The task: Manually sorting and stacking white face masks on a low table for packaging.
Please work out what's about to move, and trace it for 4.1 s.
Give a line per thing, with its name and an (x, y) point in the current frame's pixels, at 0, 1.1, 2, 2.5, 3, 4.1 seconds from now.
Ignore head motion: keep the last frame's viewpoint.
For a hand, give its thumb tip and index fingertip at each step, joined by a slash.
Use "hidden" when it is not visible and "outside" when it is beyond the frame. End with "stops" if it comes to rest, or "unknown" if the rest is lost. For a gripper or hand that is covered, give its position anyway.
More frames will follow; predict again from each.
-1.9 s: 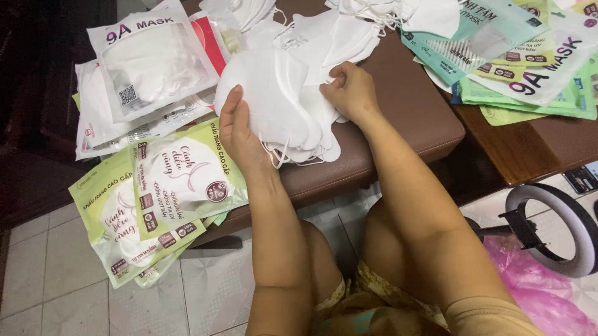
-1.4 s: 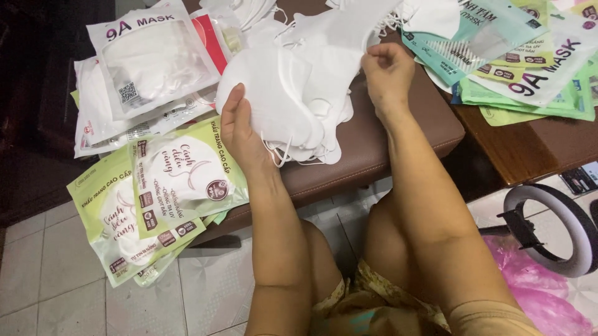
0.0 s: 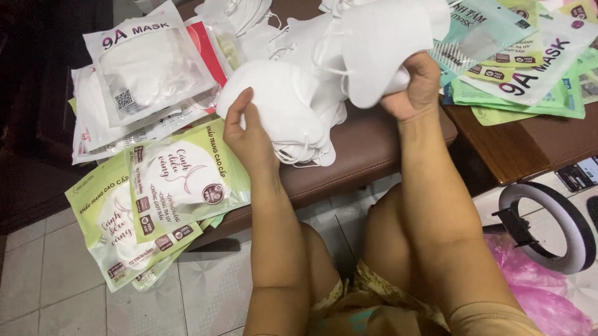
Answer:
stack of white face masks: (276, 107) (282, 108) (338, 115) (353, 150) (337, 144) (247, 95)
small bunch of white face masks: (378, 47) (343, 53) (338, 41) stops
left hand: (252, 107)/(250, 92) (271, 109)/(221, 89) (302, 95)/(297, 92) (333, 104)/(327, 118) (296, 101)/(297, 131) (224, 111)/(219, 95)
right hand: (400, 61)/(387, 38) (362, 98)/(364, 73) (344, 88)/(339, 87) (331, 87)/(321, 85) (338, 77)/(324, 90) (333, 94)/(338, 83)

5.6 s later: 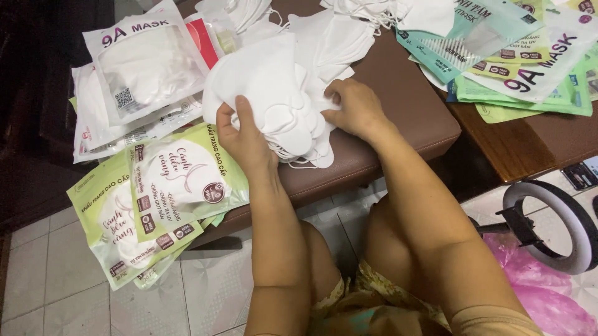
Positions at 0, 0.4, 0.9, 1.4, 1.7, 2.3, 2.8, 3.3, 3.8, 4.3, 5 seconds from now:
stack of white face masks: (260, 91) (260, 91) (258, 91) (291, 101) (287, 97) (286, 116) (287, 117) (299, 124) (320, 93) (329, 113) (329, 107)
white face mask: (320, 98) (321, 94) (327, 74) (334, 69) (334, 60) (318, 73) (340, 83) (327, 58) hidden hidden hidden
left hand: (238, 97)/(237, 99) (238, 96)/(239, 98) (240, 99)/(241, 101) (276, 94)/(273, 85) (278, 104)/(268, 87) (272, 97)/(273, 94) (260, 96)/(277, 96) (278, 114)/(258, 91) (285, 116)/(297, 83) (328, 159)/(317, 119) (348, 166)/(321, 104)
right hand: (329, 115)/(329, 97) (334, 108)/(337, 98) (359, 64)/(363, 57) (351, 63)/(354, 59) (362, 53)/(364, 48) (344, 63)/(348, 62) (364, 68)/(354, 53) (350, 101)/(337, 56) (350, 100)/(350, 91) (338, 116)/(341, 101) (332, 114)/(336, 92)

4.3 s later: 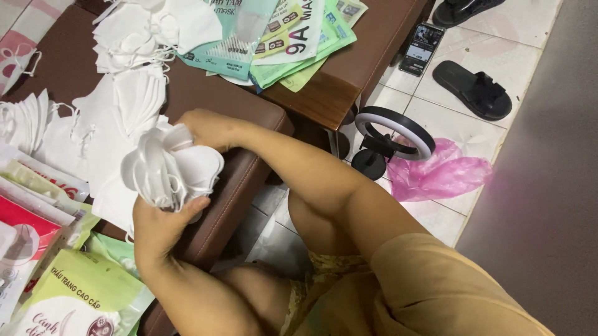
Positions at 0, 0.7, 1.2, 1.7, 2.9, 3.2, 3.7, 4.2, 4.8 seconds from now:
stack of white face masks: (171, 166) (164, 163) (121, 170) (107, 181) (94, 193) (95, 192) (93, 193) (98, 190) (97, 190)
left hand: (200, 205)/(165, 179) (216, 200)/(150, 167) (146, 184)/(120, 177) (103, 200)/(111, 179) (102, 201)/(110, 175) (102, 201)/(111, 177) (102, 200)/(111, 177) (111, 196)/(111, 177) (109, 195)/(110, 177)
right hand: (182, 162)/(176, 148) (176, 165)/(166, 143) (166, 173)/(153, 143) (149, 158)/(129, 137) (135, 160)/(116, 148) (148, 174)/(119, 147) (144, 171)/(113, 144) (136, 174)/(126, 160) (134, 167)/(123, 154)

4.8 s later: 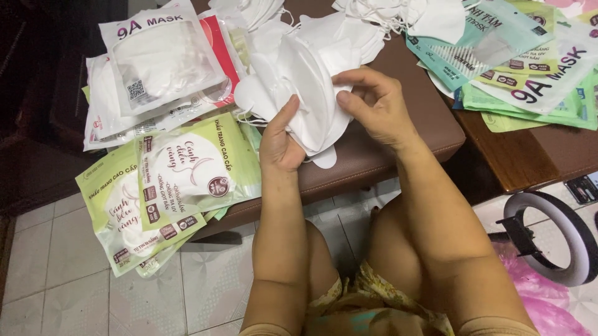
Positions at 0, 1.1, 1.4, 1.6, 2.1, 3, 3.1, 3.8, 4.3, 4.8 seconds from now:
stack of white face masks: (294, 93) (299, 93) (308, 95) (334, 115) (340, 100) (363, 85) (359, 78) (285, 77) stops
teal mask pouch: (478, 42) (478, 42) (478, 42) (478, 42) (478, 42) (478, 42) (478, 42) (478, 42) (489, 44) (491, 38)
left hand: (293, 102)/(300, 89) (300, 106)/(296, 91) (320, 110)/(298, 91) (344, 116)/(303, 83) (337, 118)/(290, 70) (322, 108)/(298, 86) (327, 117)/(297, 86) (281, 96)/(287, 87) stops
right hand: (340, 97)/(339, 82) (346, 95)/(360, 41) (347, 111)/(350, 74) (341, 124)/(346, 92) (338, 116)/(352, 93) (372, 111)/(371, 74) (369, 115)/(371, 77) (457, 54)/(483, 39) (474, 62)/(500, 60) (456, 60)/(473, 51)

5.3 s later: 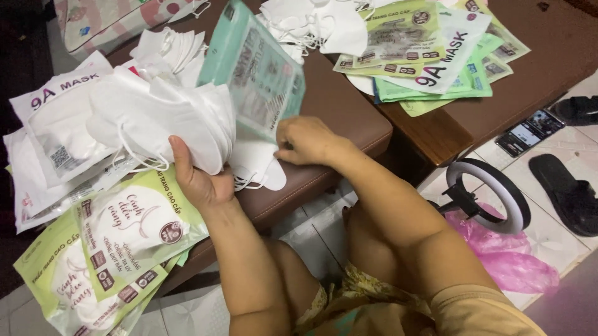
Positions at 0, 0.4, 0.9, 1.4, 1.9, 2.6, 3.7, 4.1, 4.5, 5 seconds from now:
stack of white face masks: (166, 119) (219, 105) (244, 91) (302, 89) (298, 96) (287, 118) (275, 171) (278, 166) (287, 131) (289, 119)
teal mask pouch: (254, 75) (291, 97) (291, 97) (266, 119) (271, 125) (223, 85) (235, 80) (244, 100) (232, 84) (213, 83)
left hand: (169, 132)/(173, 121) (215, 126)/(206, 119) (251, 127)/(241, 123) (237, 125)/(208, 114) (237, 117)/(218, 102) (186, 126)/(196, 131) (238, 139)/(240, 125) (215, 141)/(216, 117) (251, 132)/(243, 118) (251, 136)/(243, 114)
right hand: (281, 151)/(287, 147) (259, 155)/(254, 115) (267, 107)/(275, 93) (324, 94)/(322, 75) (324, 102)/(317, 83) (314, 107)/(304, 96) (296, 157)/(261, 130) (304, 152)/(274, 136) (325, 123)/(309, 98) (316, 112)/(300, 84)

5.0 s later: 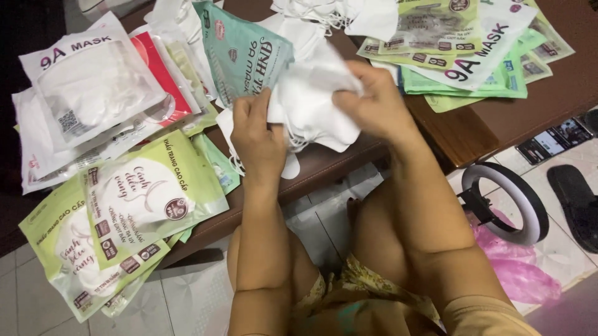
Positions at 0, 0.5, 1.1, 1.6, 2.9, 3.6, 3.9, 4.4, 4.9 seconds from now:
stack of white face masks: (316, 101) (298, 110) (304, 92) (324, 134) (315, 172) (332, 158) (319, 124) (327, 106) (308, 115)
teal mask pouch: (243, 54) (220, 67) (213, 71) (224, 64) (307, 81) (284, 91) (281, 63) (260, 58) (261, 62)
left hand: (275, 114)/(270, 90) (258, 101)/(257, 87) (264, 99)/(265, 94) (262, 98)/(269, 97) (295, 132)/(290, 104) (264, 115)/(267, 94) (279, 99)/(271, 97) (287, 107)/(285, 96) (285, 100)/(287, 82)
right hand: (345, 97)/(332, 66) (324, 107)/(308, 82) (326, 114)/(327, 82) (353, 118)/(350, 81) (325, 155)/(312, 149) (351, 133)/(329, 123) (354, 108)/(338, 87) (348, 102)/(341, 77) (319, 114)/(320, 85)

